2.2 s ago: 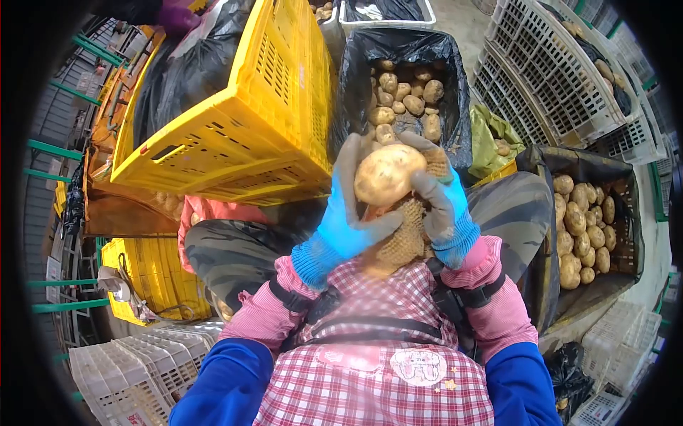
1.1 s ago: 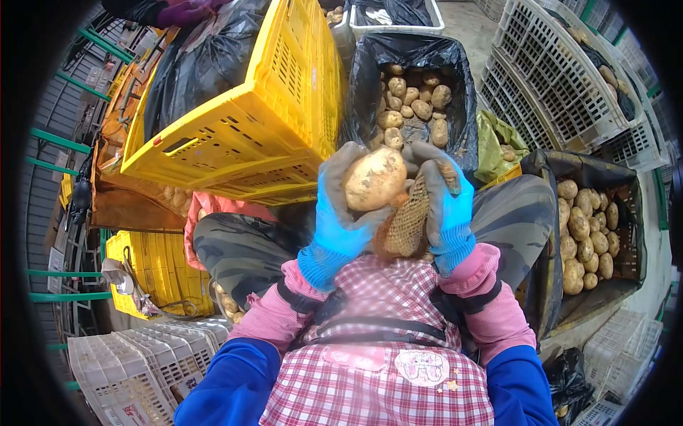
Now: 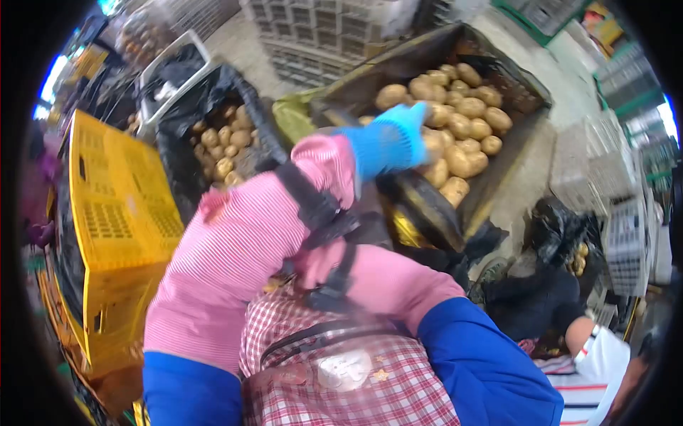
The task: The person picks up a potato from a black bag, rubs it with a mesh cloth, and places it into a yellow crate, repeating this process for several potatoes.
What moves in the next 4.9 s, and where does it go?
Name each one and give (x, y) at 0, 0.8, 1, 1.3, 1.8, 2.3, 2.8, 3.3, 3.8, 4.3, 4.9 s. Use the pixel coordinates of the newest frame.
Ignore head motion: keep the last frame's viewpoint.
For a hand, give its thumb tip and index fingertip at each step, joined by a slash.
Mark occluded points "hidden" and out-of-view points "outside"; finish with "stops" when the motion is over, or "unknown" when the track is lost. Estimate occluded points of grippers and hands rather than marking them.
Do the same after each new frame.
long pale potato: hidden hidden (231, 147) (180, 133) (158, 273) (181, 279) (155, 282) (184, 283) (191, 289) (196, 285) (155, 294)
orange mesh cloth: (229, 221) (228, 152) (222, 149) (232, 181) (215, 286) (235, 278) (220, 267) (228, 277) (236, 282) (243, 279) (215, 299)
left hand: (427, 149)/(426, 107) (238, 182)/(245, 178) (240, 159)/(237, 149) (206, 154)/(187, 133) (205, 269)/(170, 235) (212, 279)/(180, 256) (158, 279)/(175, 260) (190, 272)/(212, 265) (183, 277)/(214, 266) (184, 273)/(210, 262) (198, 290)/(157, 268)
right hand: (250, 185)/(246, 179) (255, 104)/(259, 108) (246, 104)/(248, 110) (242, 112)/(239, 117) (178, 231)/(177, 222) (197, 226)/(193, 224) (207, 225)/(203, 229) (191, 241)/(191, 237) (195, 239)/(198, 239) (206, 244)/(199, 232) (183, 254)/(180, 255)

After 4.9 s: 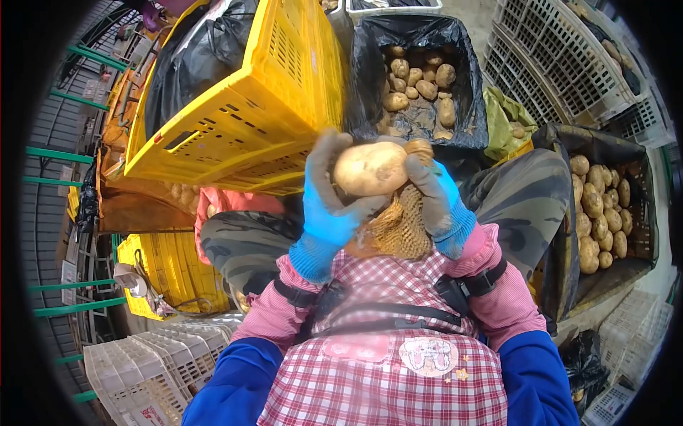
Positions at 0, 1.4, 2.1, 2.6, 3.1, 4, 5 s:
long pale potato: (371, 169) (607, 183) hidden hidden hidden hidden hidden
mud-patched potato: (396, 101) hidden (400, 98) (398, 113) (381, 189) (366, 169) (372, 171)
orange mesh cloth: (399, 222) (502, 182) (498, 107) (470, 174) (393, 229) (400, 201) (386, 225)
left hand: (384, 198)/(342, 139) (577, 80)/(568, 85) (409, 114)/(410, 100) (381, 73)/(434, 85) (362, 163)/(387, 159) (379, 196)/(345, 140) (376, 203)/(351, 141)
right hand: (414, 155)/(383, 150) (537, 156)/(512, 144) (547, 103)/(524, 105) (513, 118)/(494, 116) (374, 153)/(370, 135) (402, 139)/(394, 127) (399, 147)/(373, 158)

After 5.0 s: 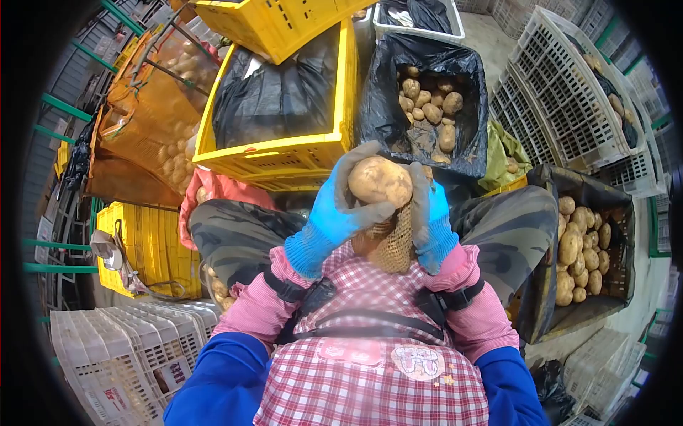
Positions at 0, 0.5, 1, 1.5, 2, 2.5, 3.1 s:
mud-patched potato: (380, 182) (380, 184) (376, 184) (366, 182) (359, 189) (150, 255) (245, 320)
orange mesh cloth: (391, 234) (384, 247) (385, 238) (378, 247) (371, 255) (400, 237) (417, 226)
left hand: (392, 211)/(374, 150) (358, 151)/(371, 155) (368, 211)/(361, 151) (358, 203)/(349, 154) (352, 200)/(344, 162) (145, 261)/(142, 252) (243, 320)/(236, 315)
right hand: (416, 164)/(388, 170) (393, 196)/(390, 165) (388, 210)/(405, 154) (391, 202)/(394, 161) (381, 203)/(386, 165) (394, 215)/(389, 210) (417, 215)/(411, 216)

